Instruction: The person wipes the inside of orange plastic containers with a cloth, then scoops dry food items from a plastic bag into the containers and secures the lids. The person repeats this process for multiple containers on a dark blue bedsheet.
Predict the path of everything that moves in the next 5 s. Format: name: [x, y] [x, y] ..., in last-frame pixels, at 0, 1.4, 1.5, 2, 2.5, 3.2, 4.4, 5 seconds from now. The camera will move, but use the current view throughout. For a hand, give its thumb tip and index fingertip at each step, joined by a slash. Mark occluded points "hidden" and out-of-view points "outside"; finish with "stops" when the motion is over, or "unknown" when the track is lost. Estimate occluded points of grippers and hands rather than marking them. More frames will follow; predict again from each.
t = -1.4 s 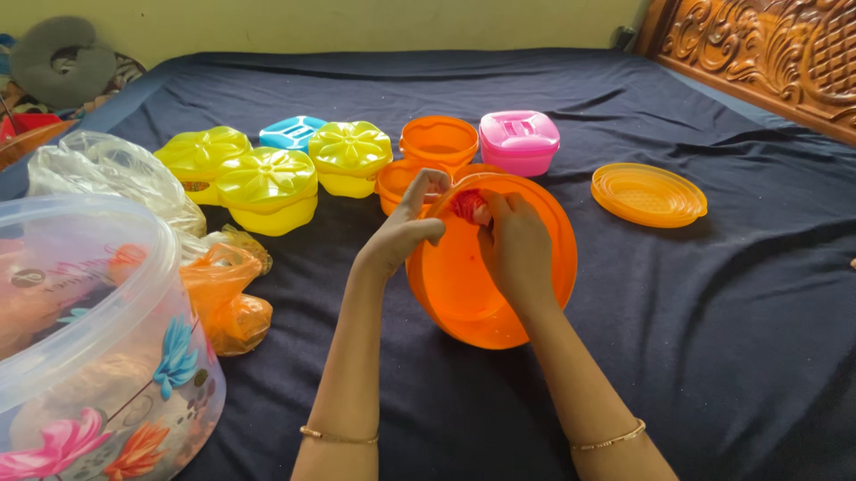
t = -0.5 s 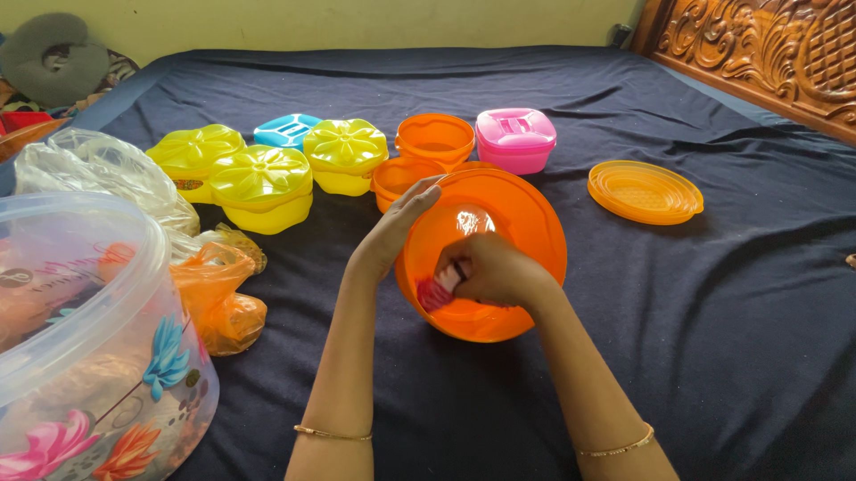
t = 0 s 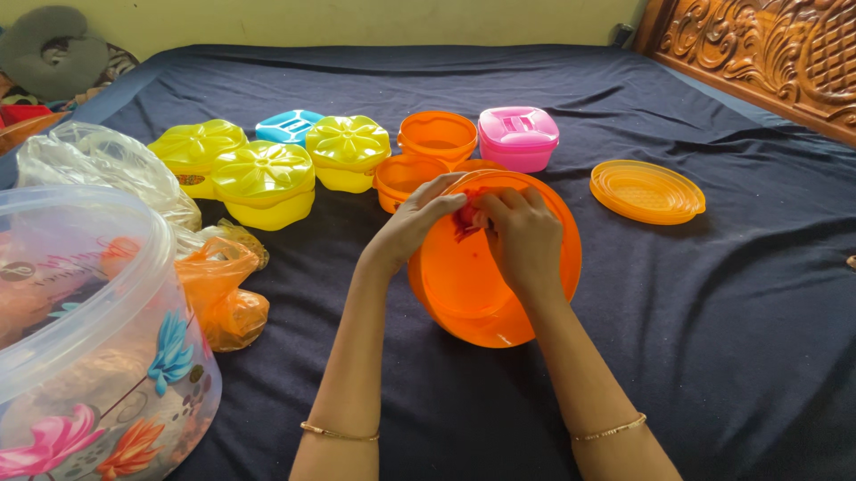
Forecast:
large orange plastic container: [495, 258] [492, 253] [495, 257] [498, 260] [498, 252] [496, 248] [467, 249] [471, 244]
pink striped cloth: [469, 215] [477, 203] [463, 209] [450, 296] [510, 266] [447, 263] [504, 193] [542, 183]
left hand: [459, 199]/[467, 179] [436, 217]/[458, 178] [440, 219]/[461, 178] [445, 223]/[465, 185] [442, 218]/[461, 177] [438, 218]/[456, 180] [408, 210]/[417, 212] [413, 224]/[397, 219]
right hand: [487, 217]/[480, 201] [484, 215]/[488, 191] [473, 235]/[471, 216] [456, 303]/[453, 278] [525, 249]/[531, 250] [448, 272]/[445, 262] [511, 203]/[509, 177] [544, 186]/[550, 167]

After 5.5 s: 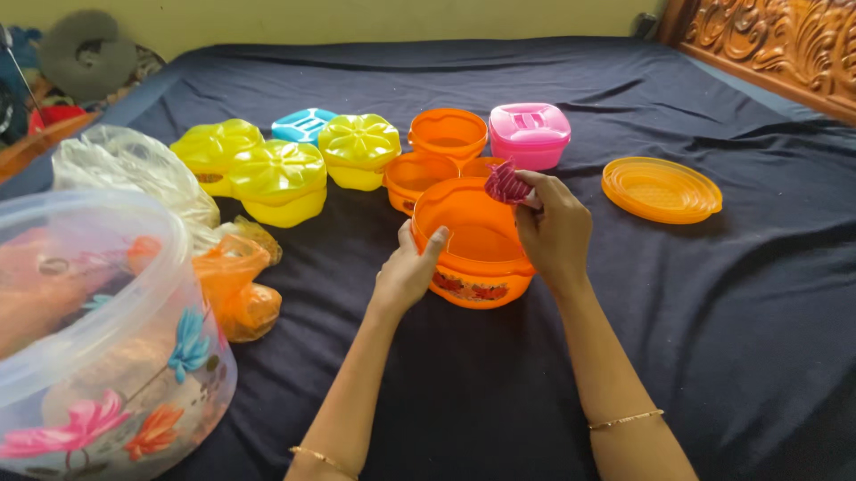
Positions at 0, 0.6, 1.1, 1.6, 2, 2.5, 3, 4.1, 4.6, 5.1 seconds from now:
large orange plastic container: [477, 242] [480, 243] [472, 253] [449, 211] [460, 194] [472, 188] [483, 195] [504, 228] [478, 230] [480, 221]
pink striped cloth: [511, 186] [482, 209] [465, 229] [433, 186] [428, 192] [437, 235] [444, 234] [472, 236] [446, 240] [461, 255]
left hand: [441, 233]/[406, 220] [434, 241]/[404, 205] [429, 279]/[393, 238] [403, 242]/[374, 194] [411, 222]/[383, 190] [429, 224]/[406, 197] [433, 229]/[407, 201] [437, 204]/[447, 170] [412, 204]/[424, 172] [409, 206]/[422, 170]
right hand: [522, 203]/[520, 174] [500, 221]/[492, 196] [484, 245]/[473, 211] [450, 195]/[443, 176] [445, 199]/[438, 181] [459, 237]/[448, 228] [466, 238]/[452, 227] [494, 235]/[490, 232] [469, 241]/[465, 235] [442, 271]/[437, 274]

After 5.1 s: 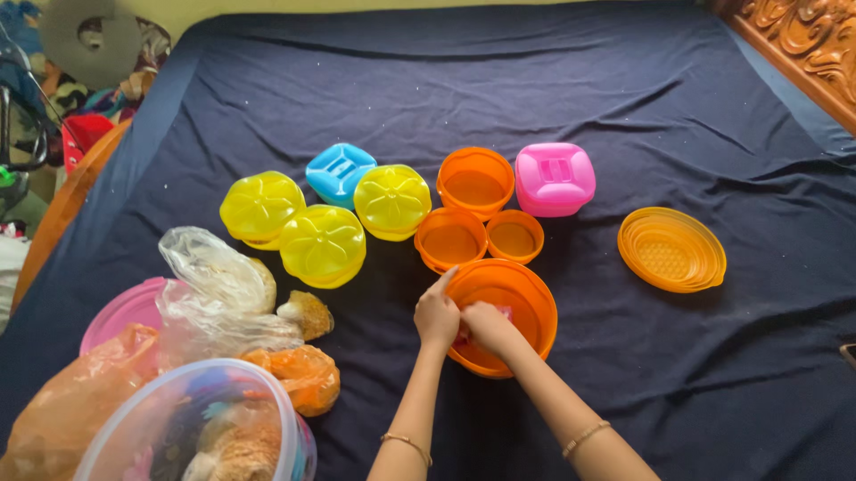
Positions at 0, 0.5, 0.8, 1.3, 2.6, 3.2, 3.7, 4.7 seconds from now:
large orange plastic container: [499, 318] [497, 322] [489, 332] [479, 332] [496, 329] [493, 328] [494, 327] [473, 308]
pink striped cloth: [481, 322] [473, 340] [473, 313] [476, 298] [472, 377] [510, 331] [472, 369] [491, 331]
left hand: [444, 300]/[453, 267] [438, 310]/[449, 271] [440, 313]/[452, 281] [433, 320]/[446, 288] [448, 324]/[461, 293] [446, 320]/[457, 288] [438, 322]/[447, 286] [433, 313]/[418, 283]
right hand: [467, 335]/[463, 337] [464, 347]/[455, 343] [449, 322]/[446, 316] [480, 312]/[493, 282] [455, 354]/[463, 348] [517, 320]/[524, 320] [468, 363]/[472, 346] [499, 315]/[483, 317]

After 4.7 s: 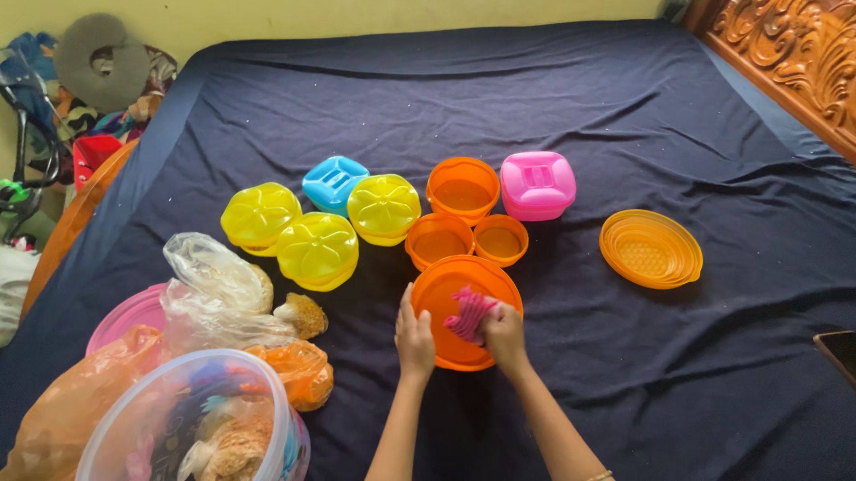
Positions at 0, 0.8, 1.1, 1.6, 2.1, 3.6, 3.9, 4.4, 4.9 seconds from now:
pink striped cloth: [469, 315] [588, 270] [592, 260] [586, 254] [604, 365] [613, 373] stops
large amber patterned lid: [650, 249] [650, 249] [650, 243] [653, 241] [653, 241] [673, 224] [575, 246] [591, 283] [578, 279]
left hand: [424, 312]/[409, 285] [474, 330]/[462, 298] [472, 330]/[463, 301] [468, 338]/[460, 301] [439, 342]/[443, 319] [442, 348]/[442, 330] [438, 348]/[436, 350] [443, 351]/[435, 337] [438, 358]/[423, 318]
right hand: [487, 312]/[472, 314] [577, 273]/[612, 241] [590, 261]/[605, 253] [590, 258]/[607, 249] [606, 337]/[599, 340] [713, 252]/[705, 237] [606, 277]/[608, 276] [573, 334]/[588, 303] [566, 337]/[592, 293]

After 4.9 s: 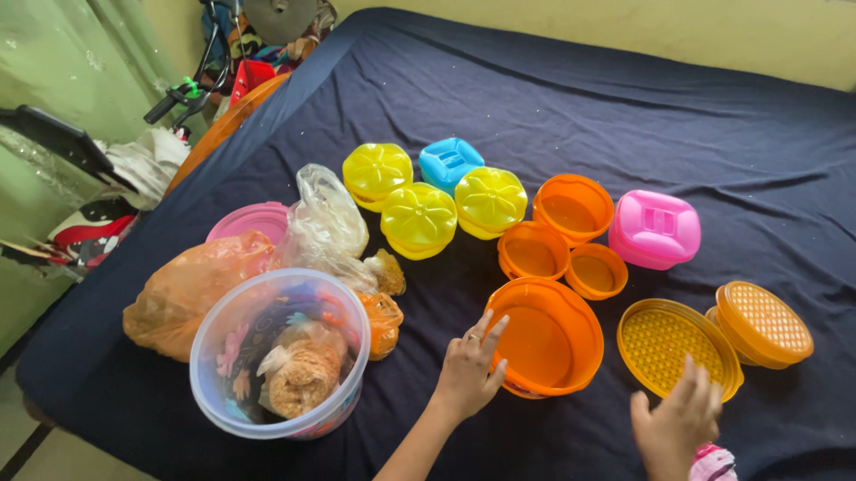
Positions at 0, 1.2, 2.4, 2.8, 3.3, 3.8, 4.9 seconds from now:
clear plastic bag of pale dry food: [329, 215] [334, 235] [381, 252] [387, 248] [383, 246] [388, 255] [390, 254]
left hand: [504, 362]/[504, 318] [418, 333]/[414, 319] [359, 261]/[359, 243] [382, 241]/[378, 221] [373, 242]/[358, 227] [386, 251]/[366, 245] [355, 248]/[356, 234]
right hand: [639, 394]/[688, 359] [360, 244]/[351, 232] [393, 261]/[395, 223] [361, 250]/[362, 250] [367, 257]/[375, 245] [366, 274]/[368, 270] [387, 231]/[384, 234]

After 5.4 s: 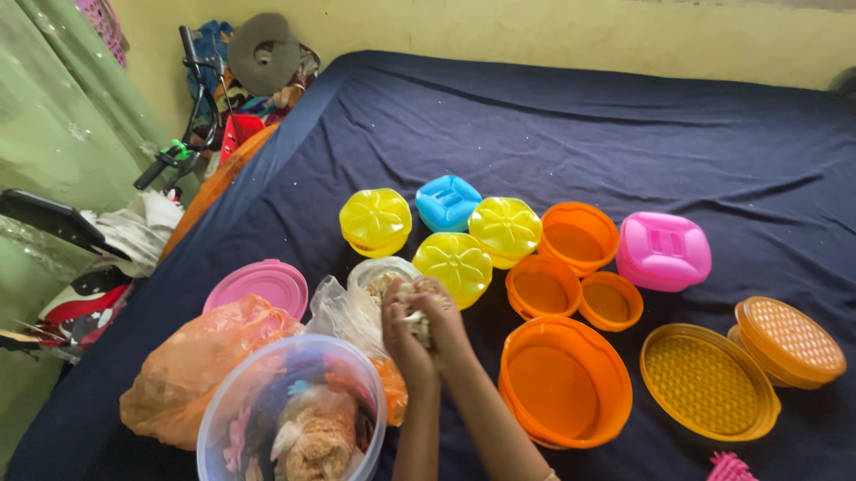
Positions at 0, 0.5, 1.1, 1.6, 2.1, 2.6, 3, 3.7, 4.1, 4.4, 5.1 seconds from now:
handful of pale dry food pieces: [416, 322] [561, 363] [548, 386] [548, 386] [548, 386] [548, 386] [548, 386] [548, 386] [548, 386] [548, 386] hidden
handful of pale dry food pieces: hidden hidden hidden hidden hidden hidden hidden [383, 307] [416, 308] [533, 324] [572, 399]
left hand: [395, 309]/[398, 282] [535, 338]/[570, 333] [526, 340]/[535, 339] [488, 324]/[501, 302] [386, 321]/[379, 300] [380, 317]/[366, 301] [381, 318]/[363, 304] [360, 313]/[367, 298] [397, 309]/[408, 293] [507, 325]/[519, 308] [562, 356]/[559, 333]
right hand: [411, 298]/[416, 286] [573, 348]/[576, 344] [589, 353]/[585, 343] [581, 334]/[577, 322] [385, 301]/[383, 295] [361, 312]/[365, 290] [362, 339]/[369, 329] [372, 297]/[375, 300] [405, 303]/[400, 287] [521, 326]/[520, 309] [580, 366]/[581, 356]

